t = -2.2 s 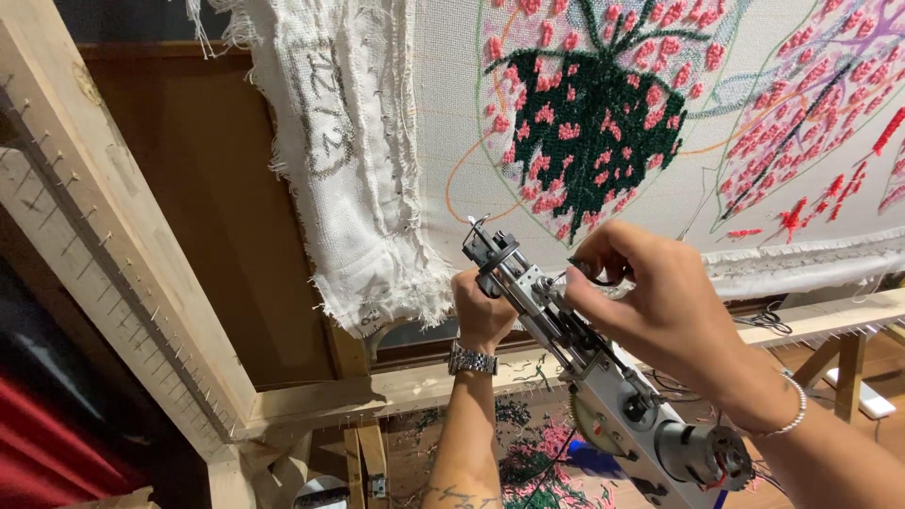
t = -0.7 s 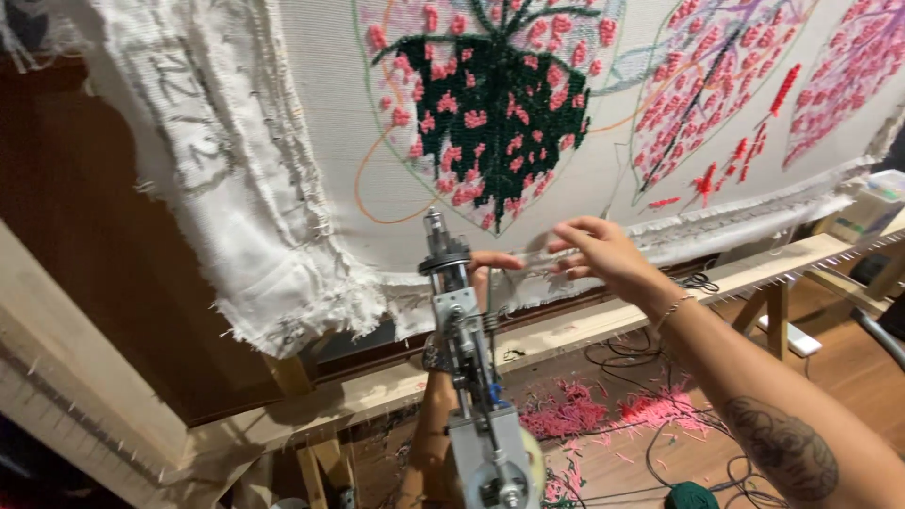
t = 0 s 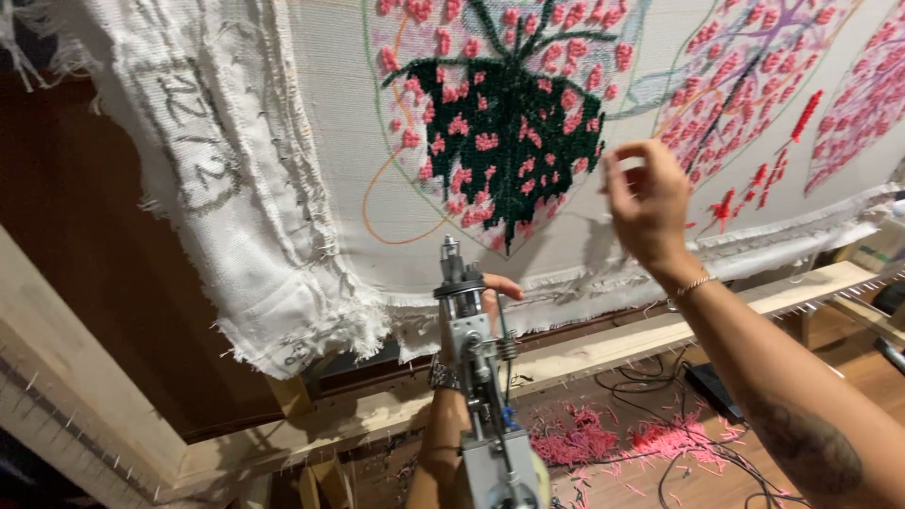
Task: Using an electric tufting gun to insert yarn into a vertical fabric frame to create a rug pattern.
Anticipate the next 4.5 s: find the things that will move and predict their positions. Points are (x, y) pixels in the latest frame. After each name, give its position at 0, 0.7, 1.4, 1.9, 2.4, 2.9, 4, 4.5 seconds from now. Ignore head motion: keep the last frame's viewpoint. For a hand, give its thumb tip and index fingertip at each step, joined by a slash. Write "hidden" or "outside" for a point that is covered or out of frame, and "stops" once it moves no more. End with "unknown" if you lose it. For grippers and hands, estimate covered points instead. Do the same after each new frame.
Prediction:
electric tufting gun with blue handle: (489, 431) (506, 424) (483, 418) (455, 412) (477, 411) (478, 412) (456, 416) (406, 434)
wire yarn threader with tassel: (614, 198) (458, 246) (396, 275) (363, 286) (371, 299) (372, 311) (499, 287) (703, 329)
dark green yarn strand: (502, 322) (502, 322) (502, 322) (502, 322) (446, 284) (462, 351) (439, 240) (522, 273)
left hand: (478, 293)/(505, 284) (481, 268)/(507, 275) (460, 278)/(480, 281) (436, 278)/(464, 277) (425, 276)/(458, 275) (424, 273)/(467, 274) (472, 280)/(474, 259) (427, 283)/(431, 259)
right hand: (600, 162)/(607, 158) (471, 256)/(467, 240) (468, 258)/(450, 245) (488, 307)/(475, 292) (465, 277)/(467, 261) (419, 264)/(412, 248) (488, 243)/(475, 239) (637, 269)/(628, 264)

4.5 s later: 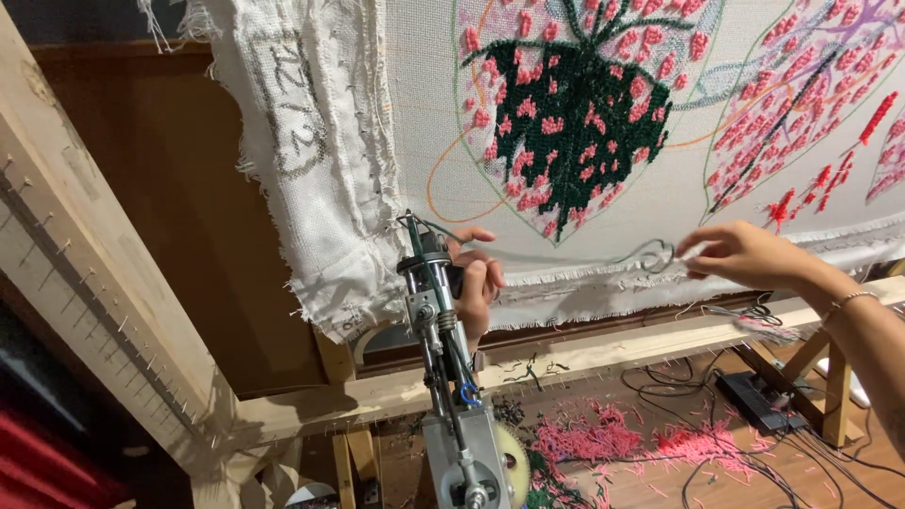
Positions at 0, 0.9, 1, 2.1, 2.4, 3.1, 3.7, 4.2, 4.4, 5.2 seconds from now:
electric tufting gun with blue handle: (455, 403) (484, 397) (482, 400) (455, 397) (462, 397) (581, 328) (641, 237) (652, 216) (636, 222) (651, 220)
wire yarn threader with tassel: (752, 325) (529, 384) (519, 381) (654, 264) (641, 283) (629, 292) stops
dark green yarn strand: (566, 260) (526, 273) (523, 278) (486, 293) (493, 298) (524, 293) (554, 294) (572, 280) (601, 290) (611, 269)
left hand: (482, 260)/(486, 237) (506, 262)/(511, 276) (505, 261)/(512, 268) (480, 264)/(478, 276) (480, 264)/(477, 275) (439, 246)/(443, 257) (521, 251)/(502, 241) (582, 264)/(554, 252) (586, 265)/(561, 234) (594, 305)/(594, 299)
right hand: (686, 263)/(675, 258) (541, 272)/(535, 277) (539, 275)/(533, 280) (717, 185)/(723, 186) (684, 197)/(692, 194) unknown

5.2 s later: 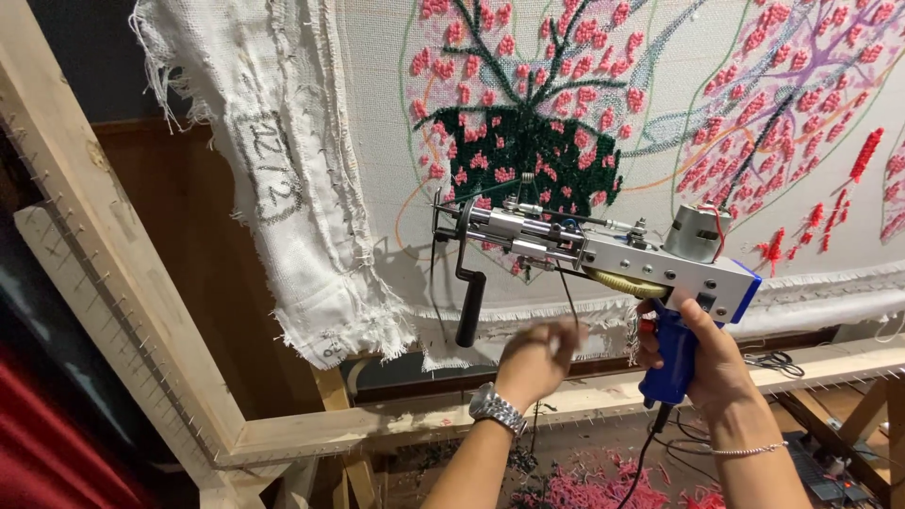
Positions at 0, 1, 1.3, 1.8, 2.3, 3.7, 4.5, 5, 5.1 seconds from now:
electric tufting gun with blue handle: (615, 260) (609, 256) (610, 255) (614, 255) (667, 247) (631, 264) (627, 259) stops
dark green yarn strand: (570, 304) (554, 298) (554, 312) (549, 306) (563, 306) (519, 327) (521, 336) (518, 344) (519, 344)
left hand: (574, 340)/(577, 335) (576, 333)/(588, 323) (571, 343)/(563, 348) (564, 327)/(568, 321) (521, 347)/(522, 304) (529, 293)/(545, 297) (529, 295)/(544, 303) stops
right hand: (689, 303)/(651, 299) (683, 300)/(646, 300) (682, 299)/(642, 302) (694, 300)/(654, 295) (766, 292)/(709, 289) (747, 303)/(692, 304) (742, 289)/(678, 302) (740, 287)/(677, 299) (740, 286)/(677, 294)

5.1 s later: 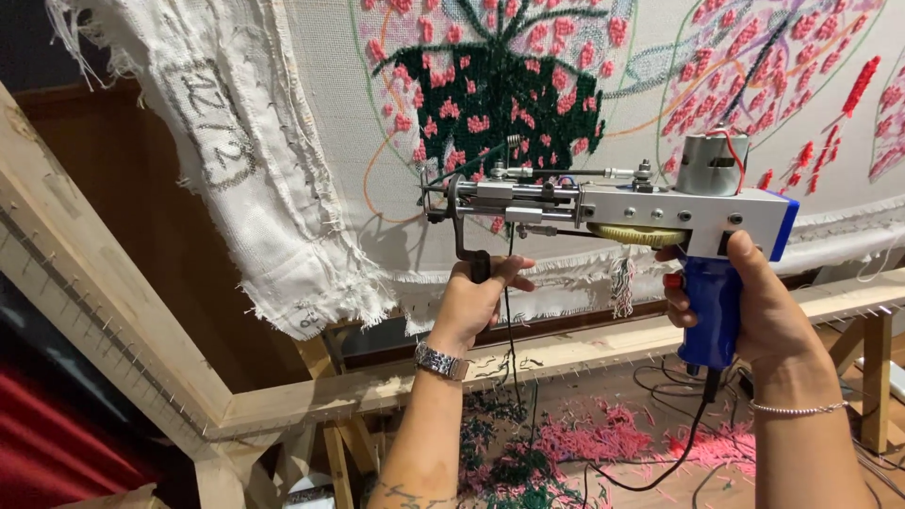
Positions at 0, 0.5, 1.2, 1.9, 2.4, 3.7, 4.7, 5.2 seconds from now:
electric tufting gun with blue handle: (619, 211) (619, 209) (619, 209) (620, 208) (620, 209) (598, 219) (694, 155) (695, 83)
dark green yarn strand: (509, 308) (506, 308) (508, 303) (508, 303) (509, 304) (505, 303) (536, 269) (531, 236)
left hand: (518, 257)/(530, 269) (517, 257)/(527, 268) (516, 257)/(526, 269) (517, 255)/(527, 269) (518, 255)/(529, 268) (519, 258)/(522, 271) (539, 199)/(549, 206) (557, 150)/(548, 156)
right hand: (744, 235)/(675, 247) (746, 237)/(676, 249) (747, 235)/(675, 254) (747, 237)/(679, 253) (749, 238)/(676, 256) (683, 298)/(661, 276) (772, 261)/(737, 251) (771, 199)/(753, 195)

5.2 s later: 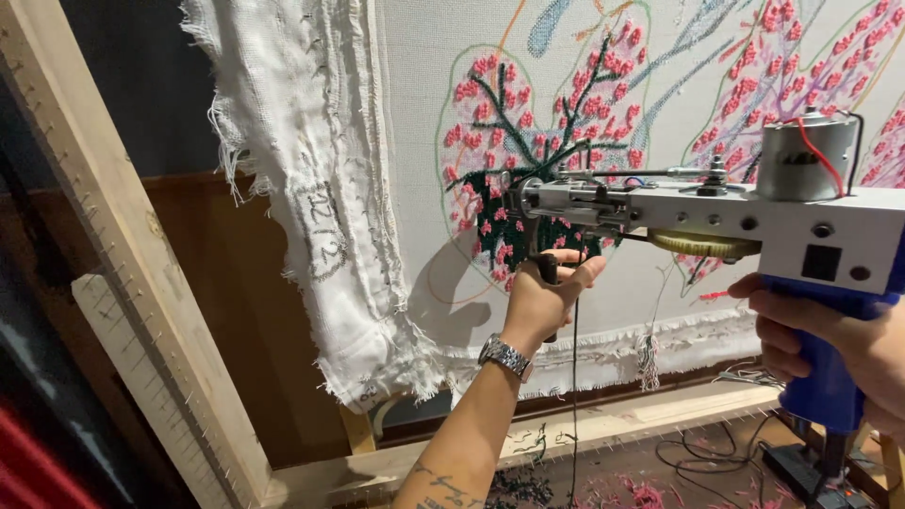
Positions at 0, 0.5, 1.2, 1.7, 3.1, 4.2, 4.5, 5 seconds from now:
electric tufting gun with blue handle: (693, 218) (681, 210) (662, 201) (636, 195) (663, 201) (655, 193) (629, 191) (629, 198)
dark green yarn strand: (575, 325) (570, 322) (562, 319) (553, 309) (558, 314) (557, 316) (546, 315) (547, 314)
left hand: (597, 262)/(582, 260) (585, 256)/(575, 261) (575, 250)/(565, 250) (570, 230)/(558, 239) (569, 237)/(579, 244) (575, 257)/(568, 268) (575, 243)/(563, 259) (572, 237)/(568, 246)
right hand: (758, 301)/(742, 295) (736, 292)/(724, 290) (708, 284)/(698, 282) (655, 274)/(666, 274) (720, 286)/(697, 280) (704, 279)/(692, 275) (664, 276)/(658, 271) (651, 281)/(658, 278)

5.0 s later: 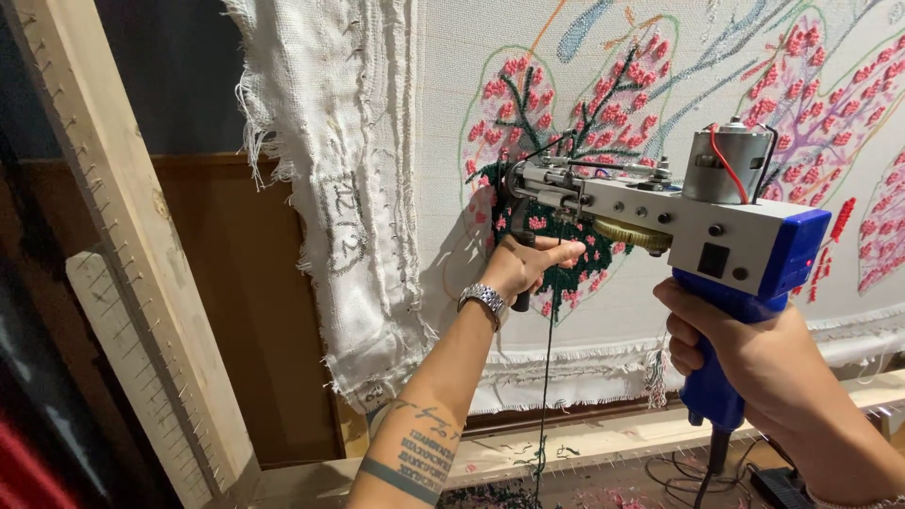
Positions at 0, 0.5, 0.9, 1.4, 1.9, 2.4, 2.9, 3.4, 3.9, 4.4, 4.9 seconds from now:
electric tufting gun with blue handle: (645, 211) (650, 214) (669, 214) (727, 217) (753, 226) (727, 233) (712, 237) (715, 242) (691, 231) (666, 223) (641, 232)
dark green yarn strand: (550, 322) (550, 322) (575, 322) (579, 326) (622, 308) (591, 311) (584, 323) (580, 340) (572, 333) (561, 334) (542, 328)
left hand: (582, 246)/(574, 254) (581, 245)/(579, 249) (585, 249)/(588, 249) (607, 258)/(604, 271) (502, 189)/(492, 180) (486, 168)/(482, 172) (528, 237)/(518, 258) (602, 286)/(607, 296) (597, 284)/(593, 297) (587, 273)/(591, 275) (573, 260)/(572, 265)
right hand: (666, 296)/(672, 294) (668, 300)/(682, 306) (698, 305)/(684, 292) (783, 314)/(742, 294) (811, 325)/(765, 306) (789, 331)/(750, 310) (767, 332)/(732, 312) (777, 336)/(747, 315) (747, 324)/(721, 299) (715, 310)/(695, 295) (658, 317)/(649, 309)

